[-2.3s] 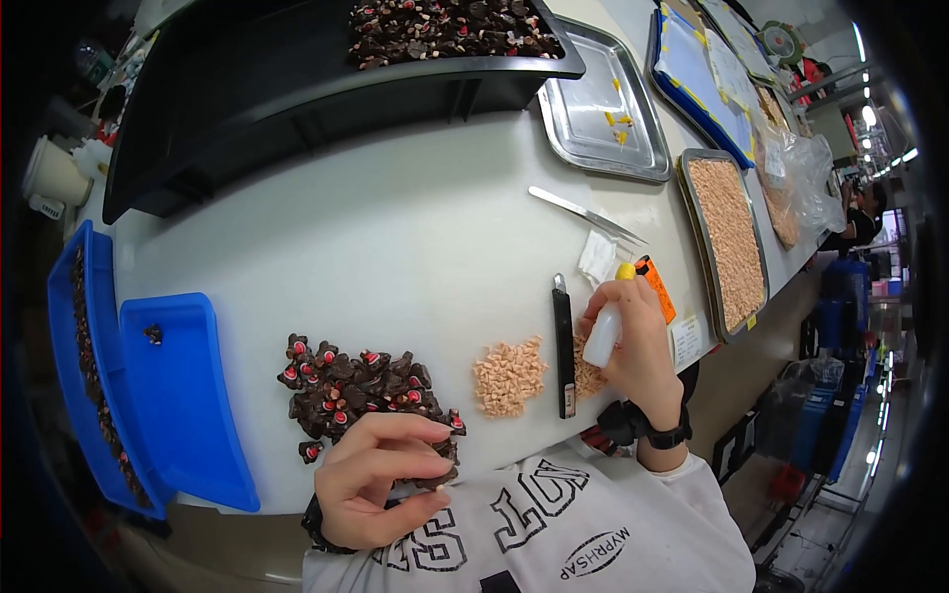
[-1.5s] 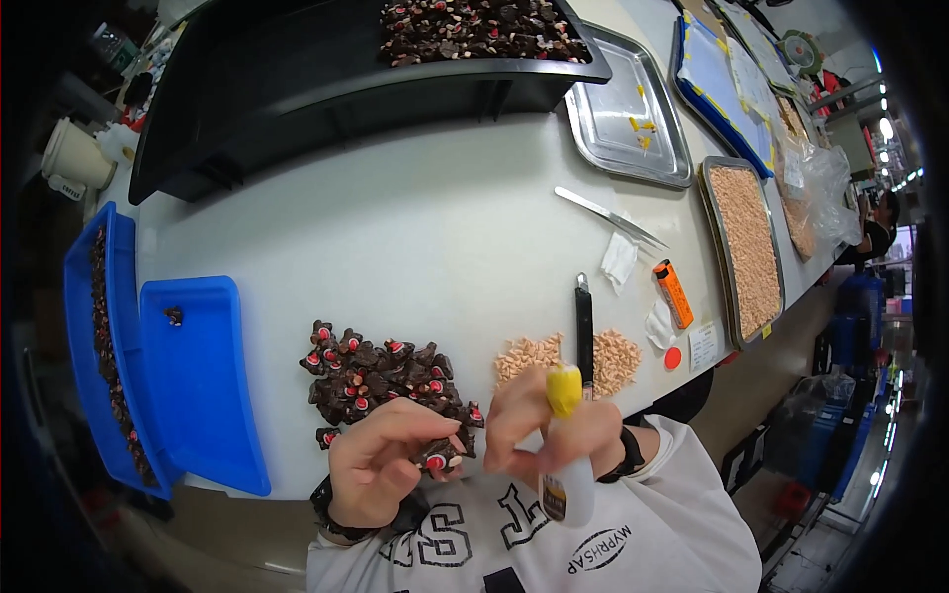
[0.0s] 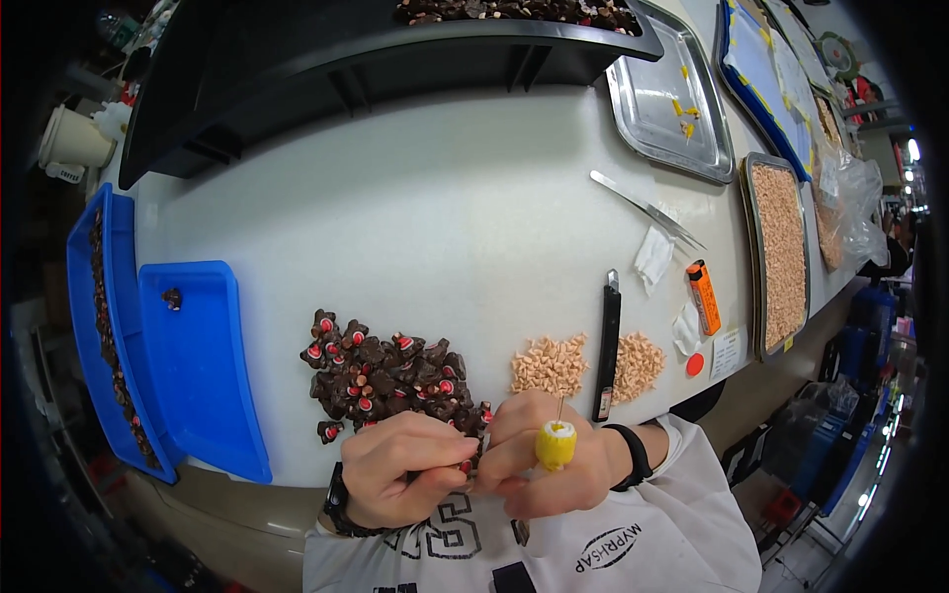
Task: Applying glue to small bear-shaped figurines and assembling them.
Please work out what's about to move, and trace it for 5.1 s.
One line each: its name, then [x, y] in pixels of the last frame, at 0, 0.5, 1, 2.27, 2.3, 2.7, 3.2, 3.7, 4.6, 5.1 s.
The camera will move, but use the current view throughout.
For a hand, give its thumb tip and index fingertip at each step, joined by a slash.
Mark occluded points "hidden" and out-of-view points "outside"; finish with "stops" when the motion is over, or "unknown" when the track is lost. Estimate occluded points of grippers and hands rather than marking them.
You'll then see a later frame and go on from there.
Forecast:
glue bottle with yellow cap: [543, 471] [553, 485] [567, 475] [621, 487] [624, 487] [619, 484] [622, 478] [640, 475] [673, 469] [591, 493]
brown bear figurine: [466, 461] [457, 477] [463, 473] [182, 372] stops
left hand: [473, 470]/[464, 445] [477, 511]/[453, 483] [425, 505]/[442, 472] [403, 498]/[271, 432] [422, 495]/[302, 422] [481, 459]/[374, 390] [459, 456]/[348, 380] [402, 434]/[332, 340] [489, 437]/[486, 423] [476, 470]/[471, 403]
right hand: [513, 512]/[509, 501] [503, 506]/[518, 505] [496, 498]/[534, 502] [635, 547]/[596, 467] [638, 547]/[596, 466] [622, 541]/[595, 454] [625, 538]/[595, 451] [651, 531]/[626, 452] [663, 521]/[671, 436] [532, 529]/[543, 490]

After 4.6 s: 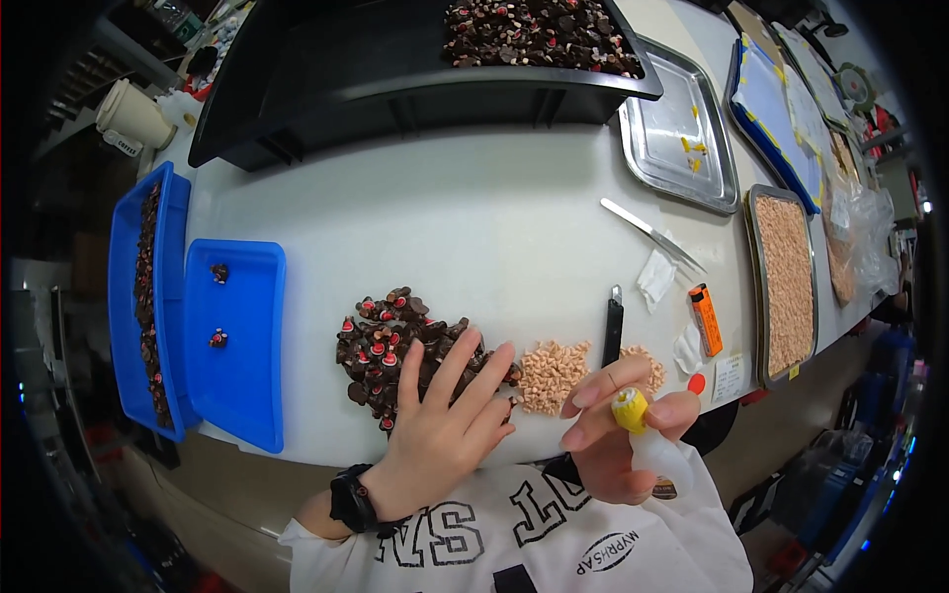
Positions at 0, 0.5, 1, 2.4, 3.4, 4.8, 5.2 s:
glue bottle with yellow cap: [652, 442] [577, 462] [595, 443] [585, 450] [590, 456] [600, 365] [613, 370]
brown bear figurine: hidden [483, 415] [464, 404] [471, 429] [469, 425] [468, 449] [471, 449]
left hand: [494, 427]/[493, 411] [477, 437]/[479, 374] [460, 421]/[464, 372] [457, 449]/[465, 399] [448, 447]/[451, 396] [459, 474]/[459, 420] [467, 473]/[464, 422]
right hand: [644, 496]/[650, 409] [520, 496]/[532, 449] [629, 521]/[580, 435] [610, 484]/[531, 439] [617, 490]/[536, 448] [610, 361]/[597, 343] [608, 364]/[603, 350]

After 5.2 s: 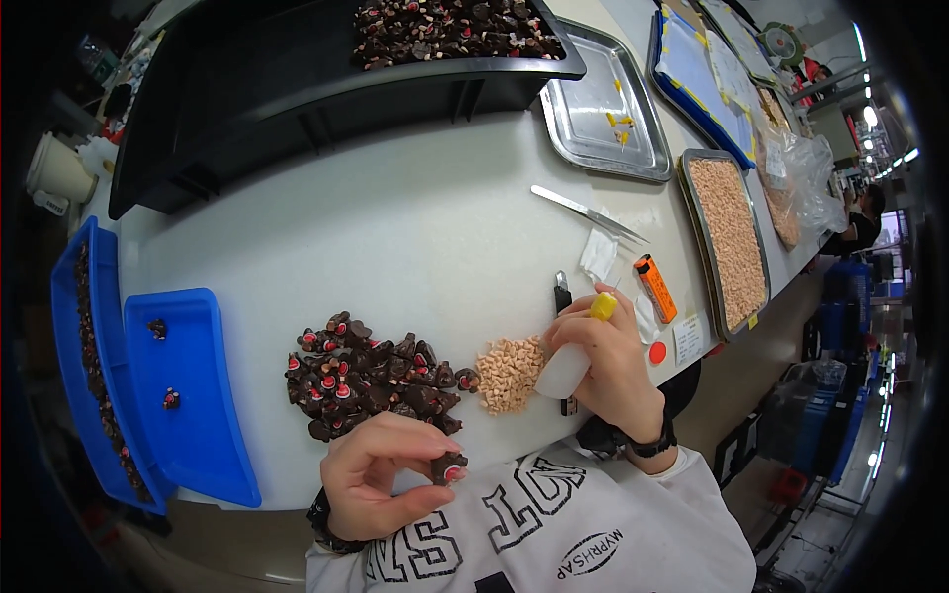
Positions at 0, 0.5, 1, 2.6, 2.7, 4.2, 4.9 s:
glue bottle with yellow cap: [572, 356] [555, 448] [553, 451] [550, 428] [546, 428] [629, 446] [626, 459]
brown bear figurine: [448, 467] [445, 441] [452, 431] [438, 439] [438, 437] [158, 329] [158, 329]
left hand: [451, 491]/[434, 442] [464, 465]/[424, 441] [456, 444]/[440, 439] [456, 455]/[429, 410] [456, 454]/[430, 410] [464, 417]/[481, 379] [461, 452]/[468, 417]
right hand: [566, 351]/[559, 338] [477, 449]/[531, 436] [479, 457]/[509, 446] [485, 435]/[504, 447] [484, 436]/[504, 448] [580, 480]/[589, 443] [640, 516]/[568, 446]

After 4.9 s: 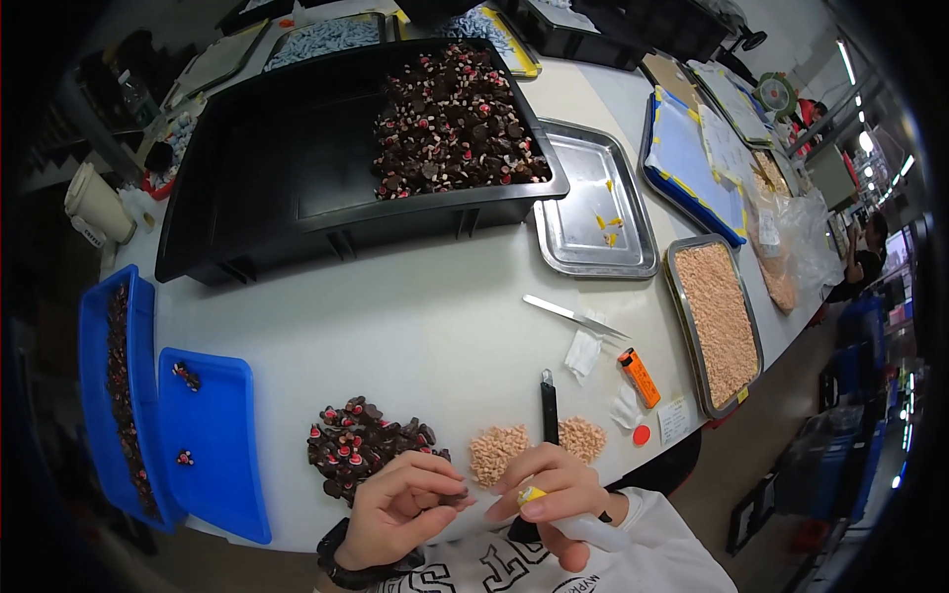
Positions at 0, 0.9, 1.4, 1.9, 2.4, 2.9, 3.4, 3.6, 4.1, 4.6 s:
glue bottle with yellow cap: [575, 520] [540, 512] [541, 514] [599, 506] [541, 500] [552, 542] [532, 536] [609, 515] [633, 454] [634, 450]
brown bear figurine: [451, 498] [445, 503] [439, 501] [433, 511] [441, 509] [455, 522] [450, 522] [455, 526] [435, 515] [446, 522]
left hand: [450, 511]/[456, 484] [440, 524]/[430, 483] [433, 522]/[425, 482] [429, 532]/[430, 489] [434, 531]/[436, 487] [451, 546]/[445, 502] [457, 541]/[442, 504] [453, 537]/[446, 498] [443, 537]/[427, 496] [451, 543]/[444, 502]
right hand: [589, 567]/[526, 507] [554, 532]/[479, 497] [549, 531]/[480, 505] [565, 496]/[571, 493] [531, 492]/[527, 485] [501, 531]/[525, 530] [484, 525]/[509, 528] [556, 493]/[591, 495] [613, 438]/[631, 436] [612, 437]/[633, 434]

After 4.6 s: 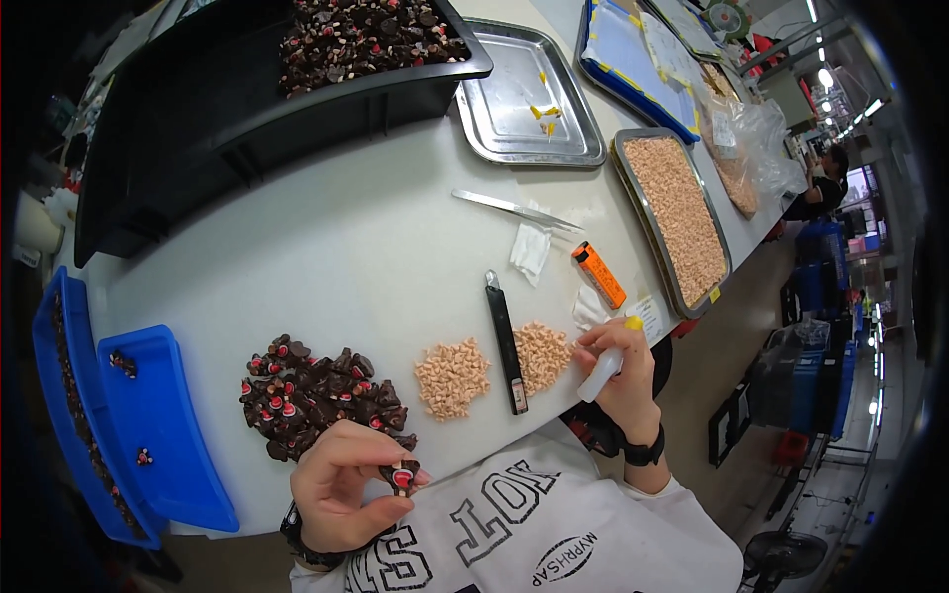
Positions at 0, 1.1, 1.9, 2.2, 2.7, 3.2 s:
glue bottle with yellow cap: [608, 362] [595, 354] [494, 462] [480, 456] [509, 449] [506, 458]
brown bear figurine: [400, 474] [409, 472] [428, 505] [420, 501] [422, 498] [387, 456]
left hand: [411, 500]/[392, 449] [416, 496]/[404, 446] [425, 531]/[408, 416] [421, 526]/[402, 400] [422, 523]/[405, 401] [402, 489]/[382, 430]
right hand: [581, 349]/[605, 342] [581, 347]/[591, 335] [447, 468]/[444, 463] [439, 456]/[438, 453] [439, 440]/[482, 430] [445, 461]/[474, 458]

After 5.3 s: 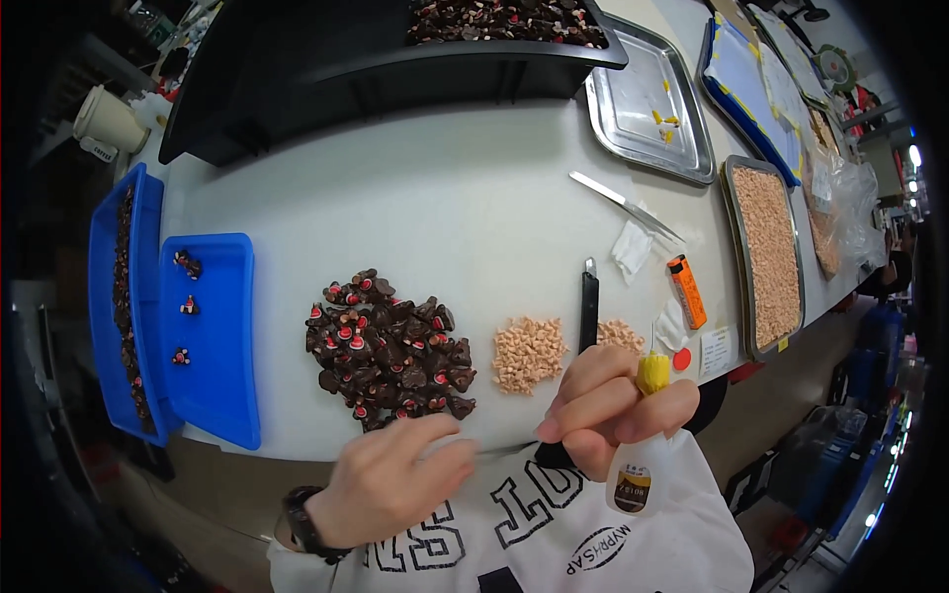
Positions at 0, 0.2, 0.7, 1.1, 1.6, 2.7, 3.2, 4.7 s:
glue bottle with yellow cap: [639, 442] [644, 444] [639, 445] [635, 446] [601, 452] [590, 433] [588, 435] [600, 402]
brown bear figurine: hidden hidden hidden [452, 461] [456, 408] [465, 423] [459, 419] [455, 441]
left hand: [447, 496]/[448, 478] [464, 433]/[469, 414] [466, 437]/[467, 422] [458, 471]/[475, 443] [445, 445]/[445, 416] [459, 454]/[459, 393] [455, 455]/[448, 388] [442, 470]/[444, 413]

